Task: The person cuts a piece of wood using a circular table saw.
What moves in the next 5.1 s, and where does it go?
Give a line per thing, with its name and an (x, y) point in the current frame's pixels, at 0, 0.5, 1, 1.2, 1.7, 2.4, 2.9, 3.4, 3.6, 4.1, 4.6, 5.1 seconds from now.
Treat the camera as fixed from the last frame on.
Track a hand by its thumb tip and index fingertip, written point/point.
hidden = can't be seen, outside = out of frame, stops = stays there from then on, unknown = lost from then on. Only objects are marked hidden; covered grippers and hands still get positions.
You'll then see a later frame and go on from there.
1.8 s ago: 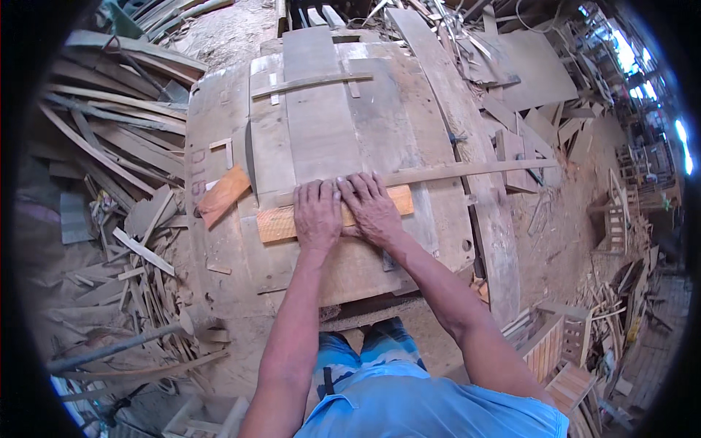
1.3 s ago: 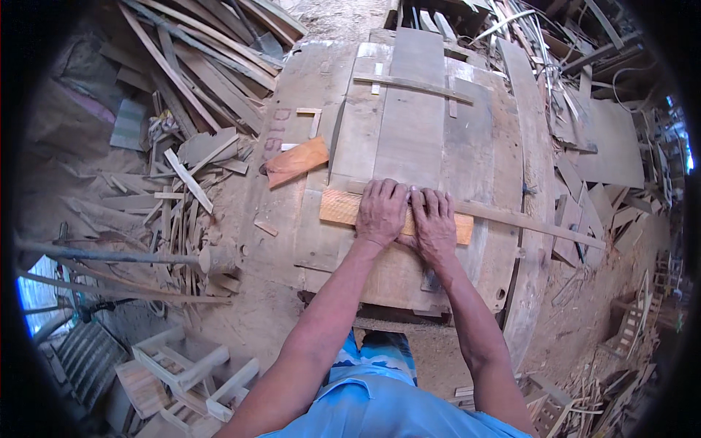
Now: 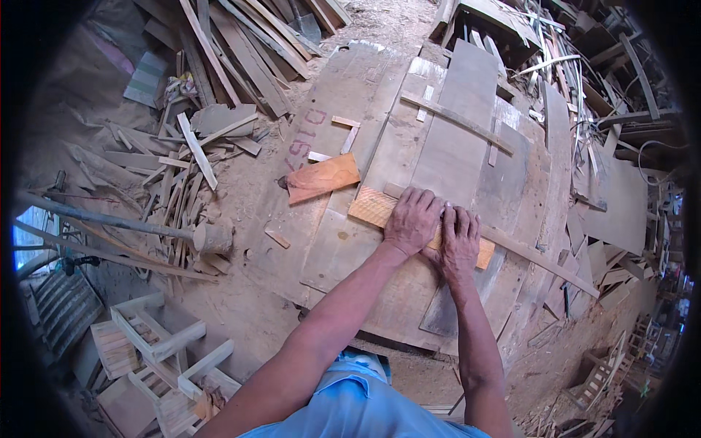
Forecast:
light orange grained wooden plank: (422, 227) (424, 219) (432, 207) (423, 235) (393, 303) (401, 319) (403, 257) (407, 263) (399, 259) (401, 257) (408, 237) (411, 226)
wooden saw sled with long fence strip: (451, 162) (453, 154) (452, 150) (445, 169) (425, 230) (440, 238) (447, 221) (443, 214) (439, 211) (439, 204) (441, 184) (446, 177)
left hand: (439, 211)/(437, 203) (443, 205)/(440, 196) (447, 194)/(444, 188) (436, 227)/(435, 219) (393, 301)/(399, 282) (394, 324)/(396, 299) (431, 258)/(443, 250) (435, 262)/(435, 250) (435, 261)/(437, 249) (422, 260)/(414, 246) (430, 240)/(421, 230) (433, 228)/(426, 219)
right hand: (417, 244)/(451, 203) (421, 237)/(454, 197) (429, 223)/(460, 186) (421, 253)/(452, 216) (392, 319)/(411, 299) (354, 332)/(376, 318) (398, 308)/(420, 293) (407, 299)/(429, 282) (410, 291)/(445, 268) (411, 291)/(447, 266) (421, 275)/(455, 252) (425, 265)/(458, 242)

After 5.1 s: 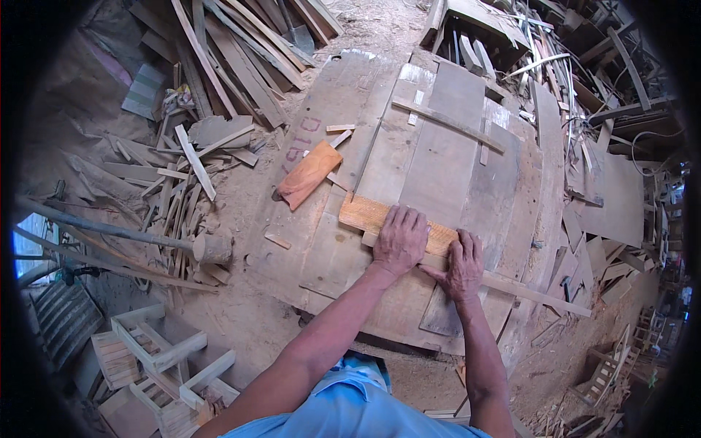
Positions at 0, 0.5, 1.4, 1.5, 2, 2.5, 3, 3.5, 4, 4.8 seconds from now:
light orange grained wooden plank: (406, 228) (408, 213) (396, 255) (383, 289) (358, 390) (377, 413) (397, 435) outside outside hidden
reddish orange wooden plank: hidden hidden hidden hidden hidden hidden hidden hidden (306, 419) (388, 309)
wooden saw sled with long fence strip: (438, 177) (439, 169) (438, 183) (430, 201) (424, 236) stops
left hand: (428, 228)/(421, 220) (430, 219)/(423, 211) (425, 237)/(418, 226) (416, 261)/(409, 248) (325, 370)/(321, 365) (249, 418)/(229, 413) (257, 432)/(242, 424) (263, 400)/(256, 388) (337, 428)/(346, 413) (356, 318)/(376, 286)
right hand: (422, 265)/(454, 242) (426, 259)/(457, 236) (427, 267)/(456, 233) (423, 286)/(448, 254) (400, 373)/(405, 367) (405, 405)/(409, 408) (408, 422)/(409, 420) (460, 435)/(457, 430) (364, 422)/(362, 414) (435, 329)/(448, 317)

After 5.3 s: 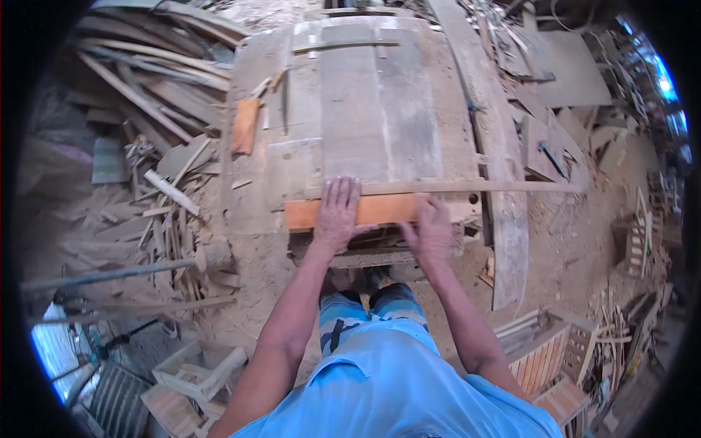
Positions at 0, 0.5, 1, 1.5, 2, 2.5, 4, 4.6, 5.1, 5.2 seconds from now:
reddish orange wooden plank: (357, 210) (355, 184) (354, 162) (356, 161) (353, 162) (353, 158) (351, 143) (351, 145) (350, 138) (349, 138)
wooden saw sled with long fence strip: (353, 120) (352, 106) (348, 96) (348, 93) (348, 95) (347, 90) (349, 82) (349, 84) (347, 76) (348, 74)
left hand: (377, 227)/(355, 178) (376, 199)/(355, 152) (377, 176)/(352, 129) (374, 168)/(352, 131) (358, 147)/(350, 133) (358, 139)/(348, 131) (356, 130)/(344, 119) (353, 122)/(346, 119) (352, 117)/(346, 116) (351, 116)/(346, 114)
right hand: (403, 224)/(421, 195) (387, 199)/(390, 170) (390, 176)/(413, 150) (391, 175)/(418, 151) (365, 180)/(387, 138) (360, 177)/(363, 129) (368, 159)/(415, 134) (352, 164)/(361, 117) (354, 158)/(358, 112) (354, 156)/(358, 111)

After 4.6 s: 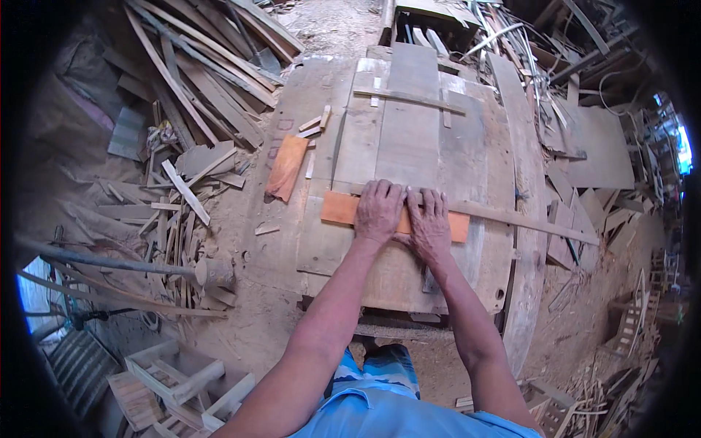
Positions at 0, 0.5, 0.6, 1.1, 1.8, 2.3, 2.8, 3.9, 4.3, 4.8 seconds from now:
reddish orange wooden plank: (395, 217) (396, 210) (396, 209) (397, 203) (398, 194) (401, 182) (399, 228) (363, 215) (364, 227) (390, 233)
wooden saw sled with long fence strip: (409, 149) (408, 139) (409, 137) (410, 135) (408, 130) (409, 125) (405, 153) (404, 159) (403, 170) (407, 171)
left hand: (404, 194)/(398, 189) (404, 188)/(398, 185) (403, 187)/(399, 183) (404, 181)/(399, 177) (404, 175)/(400, 169) (406, 162)/(405, 157) (402, 217)/(400, 206) (417, 210)/(424, 197) (407, 217)/(407, 212) (429, 226)/(425, 219)
right hand: (391, 235)/(412, 189) (394, 230)/(411, 183) (395, 228)/(411, 181) (396, 220)/(413, 175) (399, 212)/(414, 169) (401, 198)/(416, 157) (400, 247)/(412, 207) (397, 273)/(404, 252) (393, 274)/(402, 252) (389, 275)/(394, 261)

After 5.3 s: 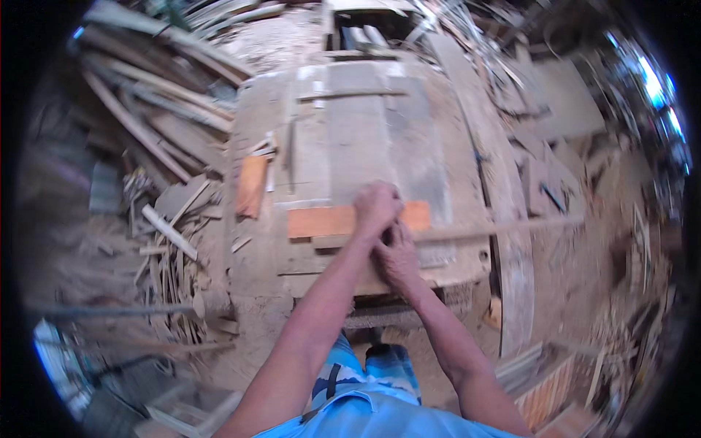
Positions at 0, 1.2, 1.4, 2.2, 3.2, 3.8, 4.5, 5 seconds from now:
reddish orange wooden plank: (359, 220) (360, 203) (359, 197) (361, 177) (365, 185) (361, 221) (417, 351) (421, 378)
wooden saw sled with long fence strip: (358, 162) (374, 141) (375, 136) (371, 124) (372, 130) (361, 167) stops
left hand: (398, 202)/(394, 201) (371, 192)/(363, 188) (370, 187)/(363, 184) (368, 169)/(363, 166) (368, 182)/(363, 177) (363, 280)/(358, 256) outside outside
right hand: (374, 250)/(370, 233) (379, 228)/(376, 187) (378, 223)/(376, 182) (378, 204)/(375, 164) (379, 211)/(378, 173) (407, 235)/(410, 226) (431, 371)/(435, 363) (433, 392)/(433, 383)

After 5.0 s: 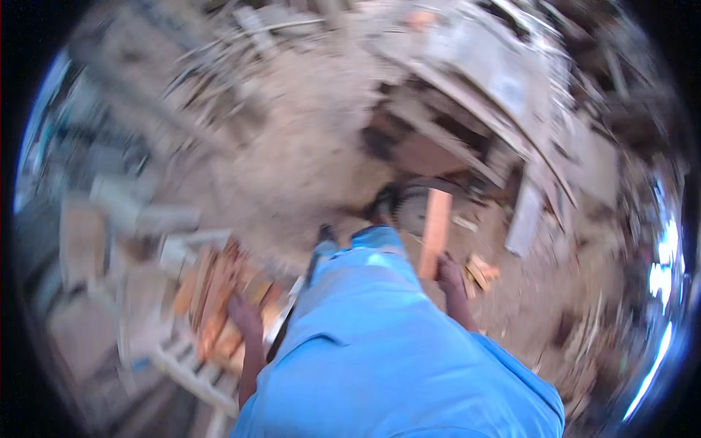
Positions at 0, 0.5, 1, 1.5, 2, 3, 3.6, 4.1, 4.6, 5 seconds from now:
reddish orange wooden plank: (435, 234) (456, 294) (491, 272) hidden hidden hidden hidden hidden hidden hidden
yellowish brown wooden plank: (246, 312) (234, 297) (276, 246) (307, 200) (343, 185) (506, 105) (507, 96) stops
left hand: (255, 306)/(237, 288) (239, 286)/(225, 269) (268, 245)/(265, 236) (298, 202)/(283, 201) (328, 192)/(321, 190) (355, 61)/(355, 61) (376, 42)/(375, 38) (381, 42)/(379, 38) (385, 40)/(380, 36) (401, 40)/(398, 34)
right hand: (439, 256)/(438, 251) (453, 296)/(447, 296) (450, 225)/(443, 226) (458, 209)/(448, 209) (449, 208)/(439, 212) (509, 106)/(521, 115) (495, 98)/(514, 101) stops

